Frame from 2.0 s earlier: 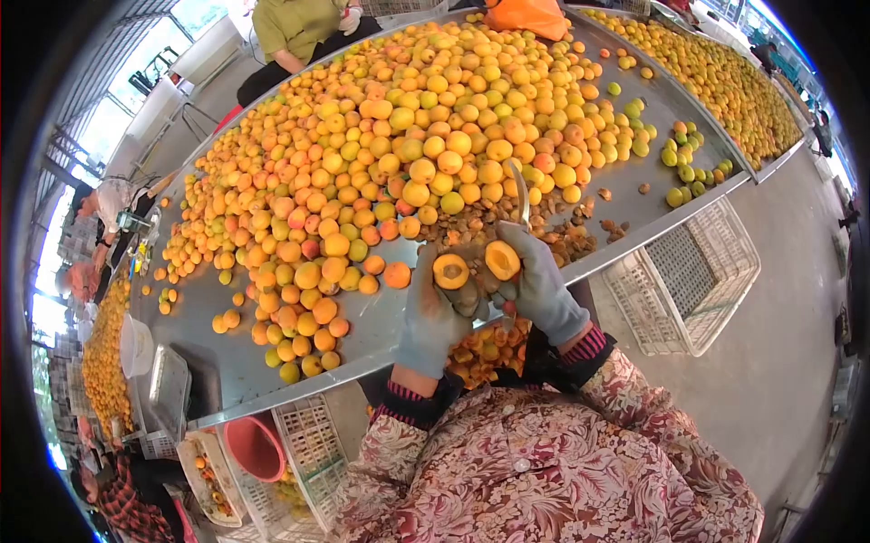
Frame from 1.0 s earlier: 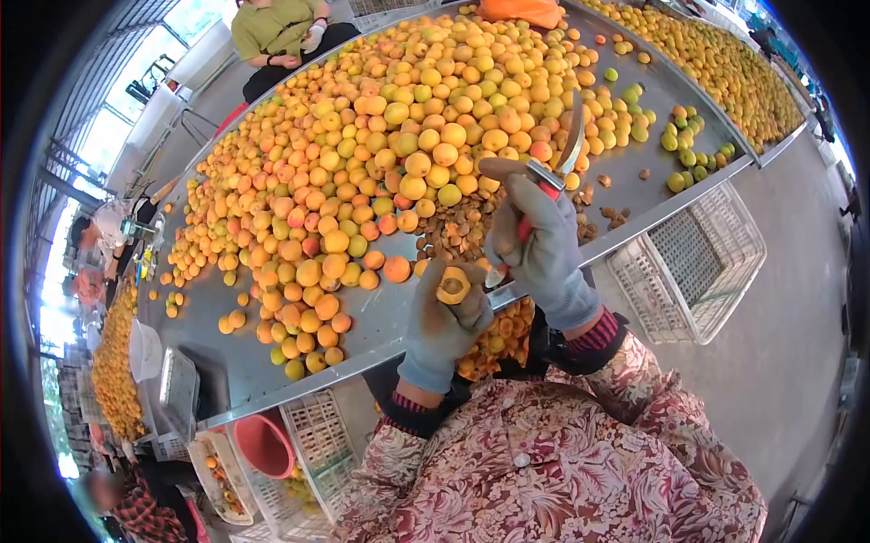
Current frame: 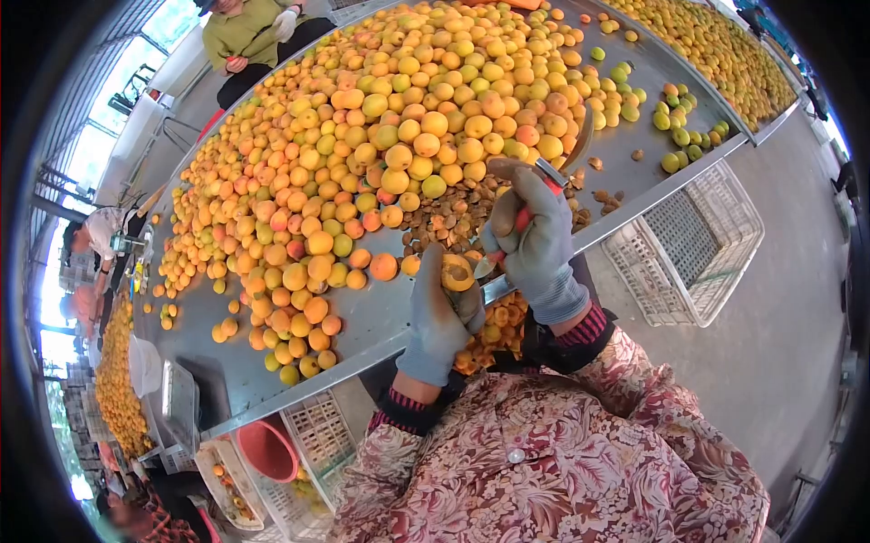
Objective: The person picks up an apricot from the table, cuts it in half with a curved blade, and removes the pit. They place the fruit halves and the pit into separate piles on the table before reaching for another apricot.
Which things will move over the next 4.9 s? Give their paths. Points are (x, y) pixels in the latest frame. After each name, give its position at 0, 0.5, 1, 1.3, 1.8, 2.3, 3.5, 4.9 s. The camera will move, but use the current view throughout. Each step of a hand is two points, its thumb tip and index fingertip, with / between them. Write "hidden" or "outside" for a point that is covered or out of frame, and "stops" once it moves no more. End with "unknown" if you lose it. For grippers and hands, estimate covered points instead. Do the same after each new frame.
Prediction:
curved knife with red handle: (546, 179) (546, 192) (544, 181) (538, 179) (554, 169) (545, 179) (538, 190) (580, 145)
apricot half: (457, 273) (459, 274) (465, 258) (458, 237) (457, 237) (468, 246) (465, 240) (473, 263)
left hand: (442, 259)/(464, 269) (454, 266)/(474, 260) (451, 250)/(466, 224) (446, 228)/(464, 206) (439, 229)/(464, 205) (456, 235)/(470, 220) (445, 231)/(469, 214) (459, 261)/(493, 251)
right hand: (527, 176)/(498, 173) (520, 181)/(499, 178) (524, 168)/(506, 167) (516, 161)/(507, 164) (534, 158)/(518, 156) (526, 165)/(514, 166) (525, 170)/(509, 171) (552, 145)/(529, 140)

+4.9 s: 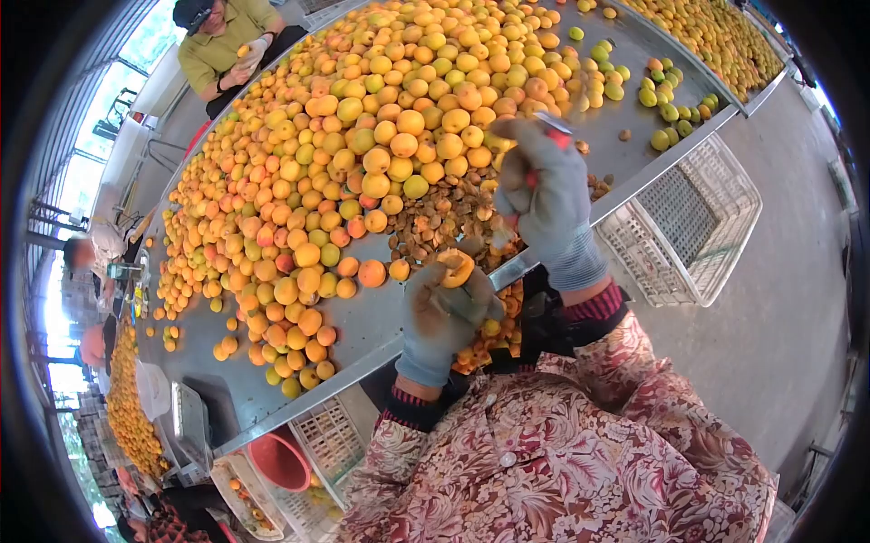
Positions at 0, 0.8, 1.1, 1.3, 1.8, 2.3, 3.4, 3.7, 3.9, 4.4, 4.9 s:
curved knife with red handle: (555, 134) (470, 248) (473, 247) (481, 234) (481, 196) (522, 197) (466, 229) (480, 213) (497, 203) (502, 201) (512, 195)
apricot half: (454, 267) (456, 288) (458, 281) (440, 286) (404, 288) (450, 349) hidden hidden hidden hidden hidden
apricot half: hidden hidden hidden (468, 260) (452, 266) (452, 266) (452, 266) (452, 266) (440, 296) (386, 278) hidden
left hand: (440, 267)/(475, 253) (457, 277)/(473, 272) (476, 289)/(476, 278) (462, 293)/(463, 268) (428, 308)/(420, 261) (464, 357)/(462, 336) (468, 358)/(468, 329) (448, 345)/(455, 310) (427, 303)/(448, 276) (394, 305)/(407, 260) (404, 283)/(389, 260)
right hand: (522, 138)/(499, 134) (466, 269)/(470, 275) (466, 258)/(466, 277) (476, 248)/(463, 268) (464, 211)/(456, 216) (512, 201)/(503, 208) (464, 257)/(463, 249) (471, 243)/(461, 238) (483, 224)/(469, 221) (486, 218)/(473, 214) (495, 208)/(478, 204)

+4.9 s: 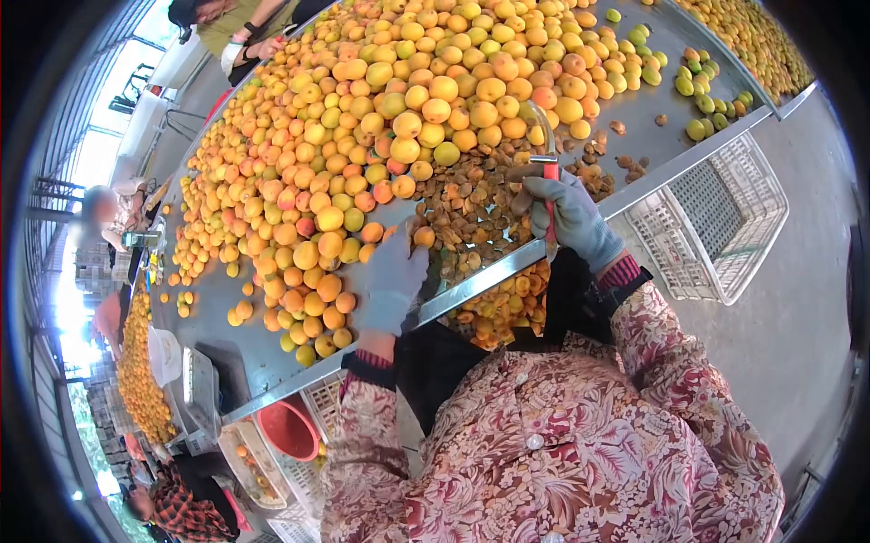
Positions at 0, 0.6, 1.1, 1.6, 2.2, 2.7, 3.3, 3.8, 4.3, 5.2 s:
curved knife with red handle: (551, 167) (550, 178) (579, 166) (576, 145) (553, 170) (561, 179) (509, 314) (504, 304) (503, 297) (499, 282)
small yellow-orange apricot: (423, 238) (424, 254) (435, 264) (467, 274) (475, 273) (438, 262) (425, 270) (434, 263) (435, 259) (452, 248)
left hand: (431, 252)/(416, 227) (432, 277)/(417, 226) (408, 274)/(445, 244) (442, 276)/(468, 258) (451, 271)/(473, 261) (416, 270)/(443, 240) (399, 278)/(429, 240) (422, 268)/(445, 243) (426, 261)/(441, 245) (432, 259)/(461, 231)
right hand: (532, 179)/(514, 173) (527, 193)/(509, 185) (549, 181)/(517, 168) (546, 146)/(506, 129) (509, 178)/(475, 159) (565, 178)/(518, 192) (504, 336)/(495, 330) (499, 326)/(506, 323) (492, 316)/(500, 313) (497, 307)/(506, 299)

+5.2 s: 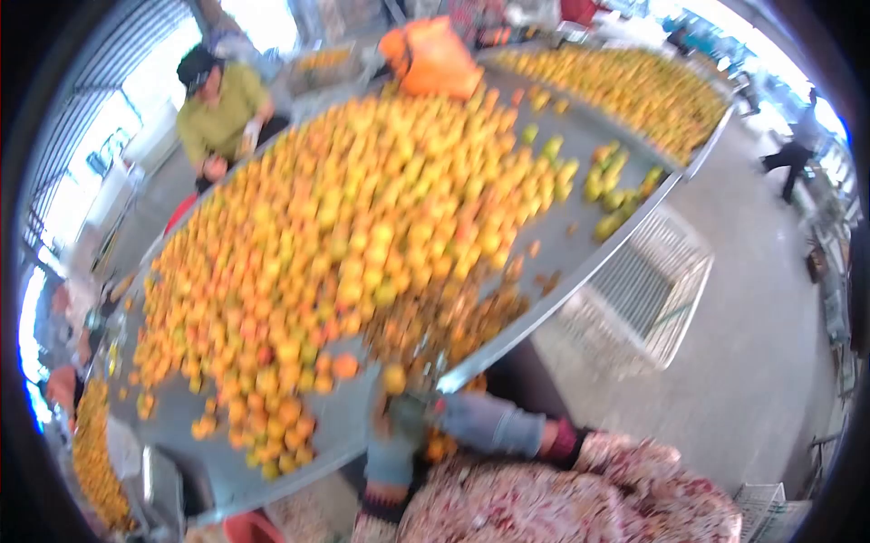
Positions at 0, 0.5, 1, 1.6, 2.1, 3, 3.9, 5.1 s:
curved knife with red handle: (435, 402) (433, 406) (441, 406) (447, 403) (444, 400) (463, 368) (448, 359) (418, 366)
small yellow-orange apricot: (394, 377) (392, 381) (398, 381) (408, 379) (413, 378) hidden hidden hidden
left hand: (379, 388)/(400, 364) (375, 381)/(403, 373) (381, 379)/(406, 372) (388, 377)/(413, 373) (390, 374)/(426, 376) (446, 393)/(430, 379) (430, 387)/(422, 374) (400, 383)/(406, 385)
right hand: (436, 422)/(443, 414) (429, 421)/(441, 413) (438, 422)/(446, 415) (441, 417)/(451, 412) (440, 416)/(450, 409) (449, 372)/(452, 402) (429, 363)/(424, 383) (404, 372)/(416, 380)

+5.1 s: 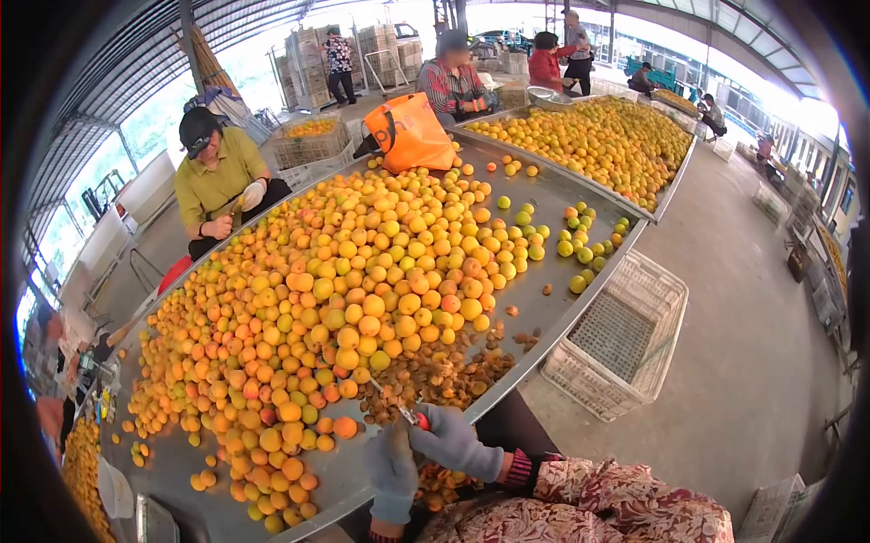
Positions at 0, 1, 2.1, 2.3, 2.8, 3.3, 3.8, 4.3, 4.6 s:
curved knife with red handle: (415, 418) (421, 406) (424, 427) (420, 432) (430, 418) (446, 373) (420, 411) (435, 400) (436, 394)
left hand: (400, 432)/(405, 434) (396, 428)/(392, 427) (369, 426)/(394, 417) (383, 425)/(410, 417) (406, 423)/(426, 422) (382, 436)/(397, 419) (371, 427)/(391, 413) (386, 427)/(396, 414) (393, 433)/(395, 420)
right hand: (403, 423)/(414, 430) (412, 407)/(404, 414) (407, 446)/(404, 429) (408, 450)/(413, 425) (423, 433)/(426, 432) (433, 387)/(430, 379) (401, 430)/(396, 413) (415, 422)/(408, 408) (418, 412)/(410, 401)

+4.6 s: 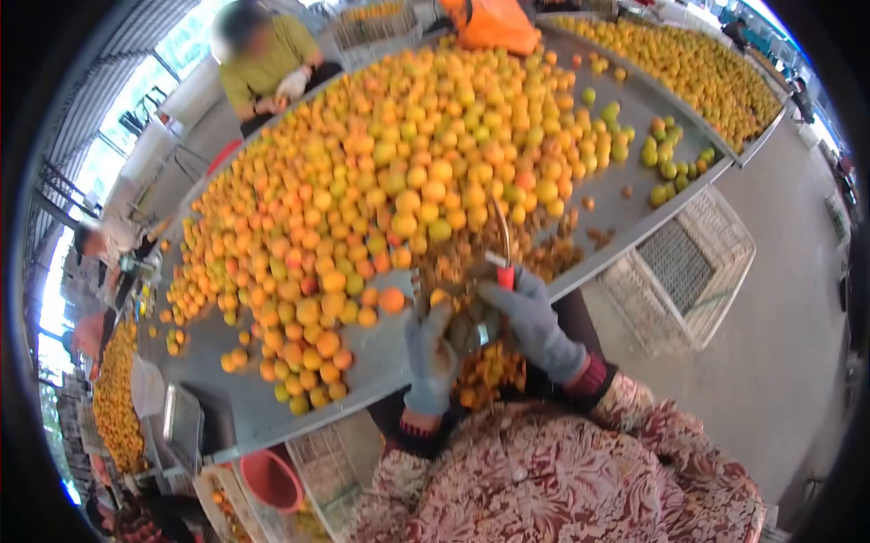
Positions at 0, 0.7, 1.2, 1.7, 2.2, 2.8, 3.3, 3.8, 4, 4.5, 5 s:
curved knife with red handle: (504, 270) (522, 220) (528, 215) (492, 221) (482, 231) (512, 230) (461, 282) (524, 240) (525, 238) (520, 246) (500, 275)
small yellow-orange apricot: (440, 299) (451, 313) (452, 307) (461, 302) (464, 320) (459, 300) (452, 311) hidden hidden hidden hidden
large orange apricot: (391, 300) (391, 300) (391, 300) (391, 300) (391, 300) (391, 300) (391, 300) (391, 300) (391, 300) (396, 301) (387, 321)
left hand: (448, 308)/(452, 294) (445, 332)/(450, 291) (459, 314)/(453, 283) (474, 305)/(467, 281) (483, 326)/(474, 300) (472, 301)/(471, 285) (468, 317)/(462, 303) (467, 391)/(468, 369) (410, 321)/(392, 298) (396, 312)/(388, 294) (368, 333)/(383, 291)
right hand: (482, 288)/(473, 274) (490, 226)/(465, 204) (499, 215)/(481, 201) (460, 230)/(456, 212) (454, 239)/(446, 224) (495, 222)/(483, 218) (448, 299)/(467, 292) (503, 255)/(503, 253) (508, 248)/(504, 250) (502, 254)/(496, 258) (491, 280)/(480, 291)

